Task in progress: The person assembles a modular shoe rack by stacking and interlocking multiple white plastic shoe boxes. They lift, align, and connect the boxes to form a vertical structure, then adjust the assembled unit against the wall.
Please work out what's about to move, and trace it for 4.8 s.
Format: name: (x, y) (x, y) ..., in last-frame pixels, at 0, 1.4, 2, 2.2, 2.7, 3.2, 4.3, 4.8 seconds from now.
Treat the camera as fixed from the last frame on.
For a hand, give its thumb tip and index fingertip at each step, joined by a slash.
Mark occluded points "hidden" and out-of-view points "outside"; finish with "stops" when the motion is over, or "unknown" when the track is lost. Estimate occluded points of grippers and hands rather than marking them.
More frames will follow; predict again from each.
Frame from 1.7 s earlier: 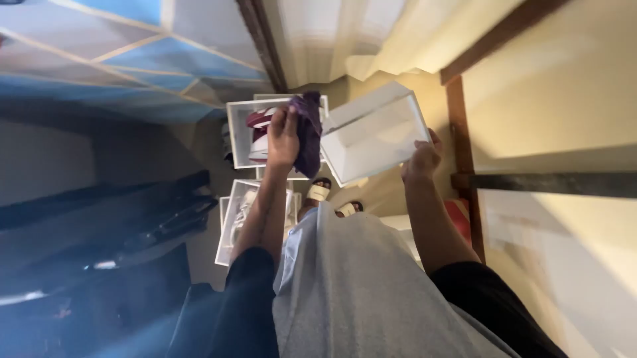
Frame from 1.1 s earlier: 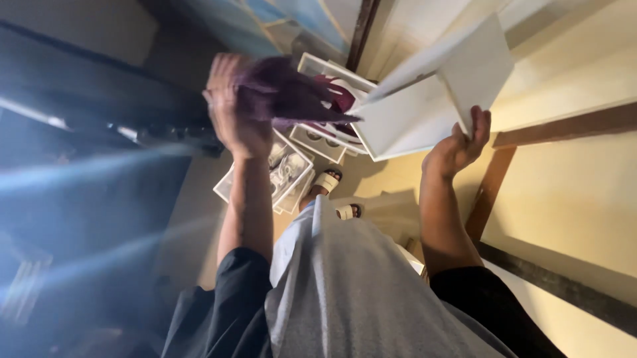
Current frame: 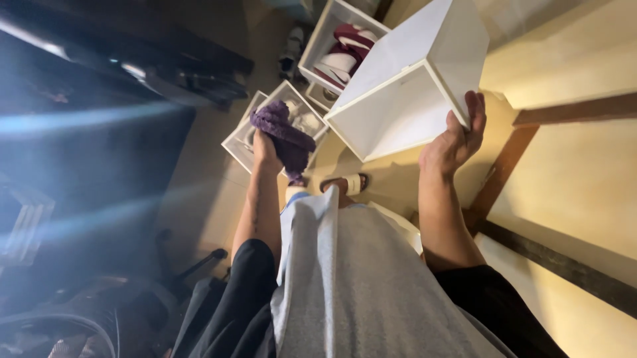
purple cloth: (286, 137) (257, 61) (246, 95) (246, 95) (246, 95) hidden hidden hidden
white plastic shoe box: (408, 85) (352, 109) (403, 108) (431, 128) (518, 237) (522, 330) (488, 320) (481, 313)
left hand: (263, 119)/(277, 114) (276, 80)/(270, 60) (353, 112)/(333, 75) (364, 135)/(335, 99) (421, 196)/(428, 183) (472, 258)/(484, 238) (461, 269)/(472, 271) (454, 264)/(467, 267)
right hand: (453, 116)/(474, 95) (397, 107)/(404, 92) (447, 120)/(460, 105) (473, 152)/(487, 136) (521, 268)/(540, 261) (476, 332)/(471, 327) (423, 309)/(428, 311) (419, 294)/(420, 306)

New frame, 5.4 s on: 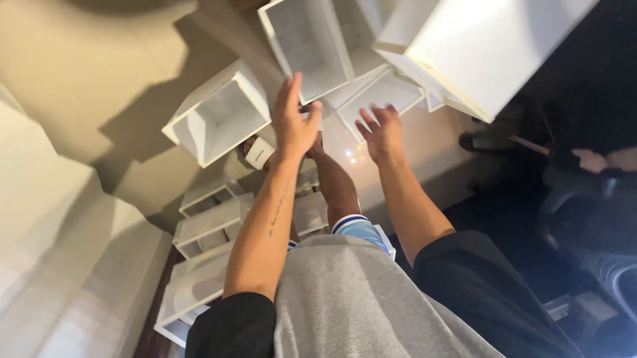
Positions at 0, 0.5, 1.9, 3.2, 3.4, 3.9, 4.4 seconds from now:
white plastic shoe box: (483, 48) (462, 40) (206, 108) (211, 114) (211, 108) (211, 115) (211, 129)
left hand: (317, 104)/(297, 75) (374, 87)/(376, 40) (163, 163)/(133, 157) (180, 142)/(158, 134) (208, 155)/(167, 143) (216, 165)/(174, 141) (193, 169)/(178, 157)
right hand: (378, 111)/(387, 103) (454, 96)/(458, 90) (249, 100)/(243, 82) (240, 116)/(238, 108) (241, 112)/(241, 106) (243, 117)/(243, 106) (253, 123)/(246, 101)

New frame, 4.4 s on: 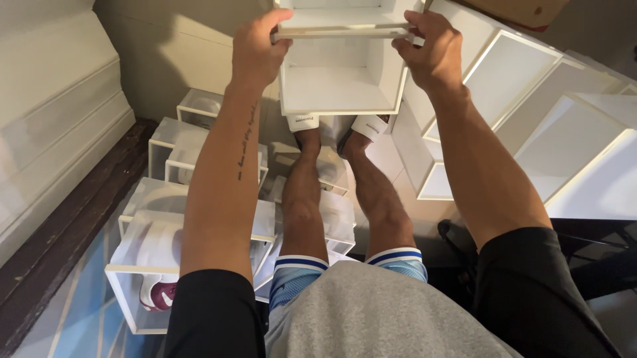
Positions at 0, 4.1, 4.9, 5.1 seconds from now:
white plastic shoe box: (340, 75) (323, 83) (300, 86) (300, 86)
white plastic shoe box: (343, 13) (323, 41) (284, 18) (284, 18)
left hand: (289, 40)/(288, 12) (260, 49)/(254, 41) (261, 58)/(238, 25) (273, 64)/(253, 28)
right hand: (396, 43)/(411, 13) (377, 50)/(388, 41) (357, 49)/(384, 9) (369, 58)/(404, 15)

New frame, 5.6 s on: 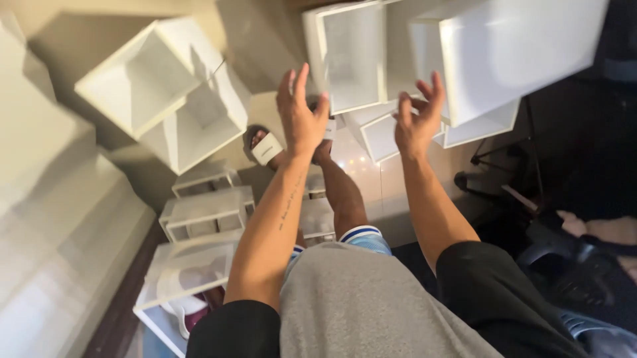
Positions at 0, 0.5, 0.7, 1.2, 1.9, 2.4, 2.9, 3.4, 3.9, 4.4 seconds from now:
white plastic shoe box: (508, 60) (508, 60) (518, 46) (508, 50) (296, 67) (236, 127) (213, 120) (209, 100) (193, 113) (188, 124)
left hand: (324, 94)/(304, 66) (444, 77)/(429, 60) (460, 77)/(444, 61) (447, 73)/(435, 57) (287, 113)/(296, 93) (214, 172)/(195, 158) (240, 195)/(227, 176) (266, 217)/(254, 198) (198, 176)/(173, 165) (166, 157)/(144, 143)
right hand: (402, 96)/(435, 75) (469, 92)/(504, 98) (480, 92)/(495, 99) (455, 105)/(473, 97) (375, 113)/(424, 74) (279, 157)/(283, 144) (225, 141)/(228, 125) (215, 120)/(207, 108) (215, 114)/(216, 104) (219, 123)/(217, 112)

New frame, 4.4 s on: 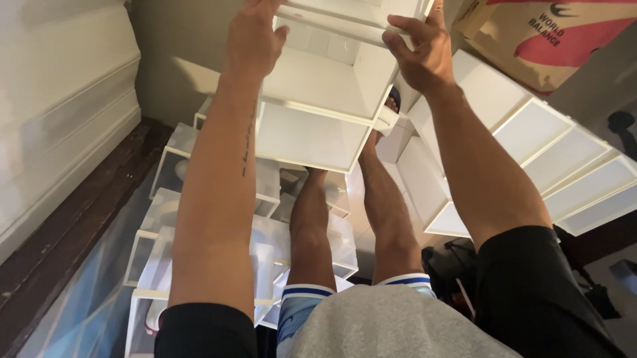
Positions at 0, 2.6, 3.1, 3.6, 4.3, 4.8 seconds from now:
white plastic shoe box: (353, 10) hidden hidden (335, 2) outside outside

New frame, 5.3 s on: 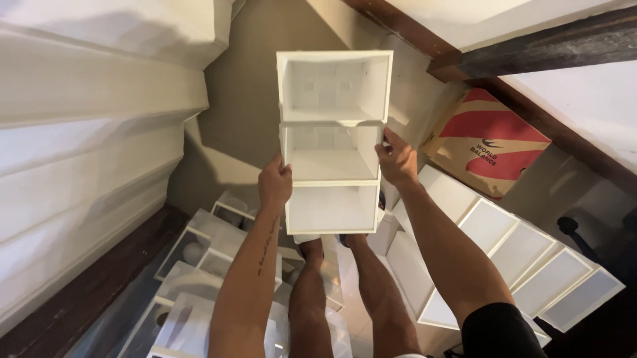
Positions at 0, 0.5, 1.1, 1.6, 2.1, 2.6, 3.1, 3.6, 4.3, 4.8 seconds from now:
white plastic shoe box: (332, 207) (320, 173) hidden hidden hidden hidden hidden hidden hidden hidden
white plastic shoe box: (331, 153) (317, 152) hidden hidden hidden hidden hidden hidden hidden hidden
white plastic shoe box: (333, 87) (305, 86) (313, 118) (317, 129) (303, 95) (303, 95) (303, 95) (303, 95) hidden hidden
white plastic shoe box: (418, 288) (418, 288) (418, 288) (418, 288) (418, 288) (418, 288) (418, 288) (519, 312) outside outside
left hand: (290, 165)/(283, 149) (275, 168)/(271, 167) (271, 174)/(268, 173) (277, 176)/(274, 177) (309, 194)/(295, 196) (438, 247)/(416, 225) (468, 281)/(454, 265) (462, 281)/(458, 274) outside/(486, 332) outside
right hand: (378, 145)/(384, 128) (369, 139)/(376, 127) (361, 165)/(368, 160) (360, 173)/(370, 165) (383, 197)/(401, 181) (494, 281)/(515, 276) (495, 309)/(505, 308) (521, 328)/(541, 327) outside outside

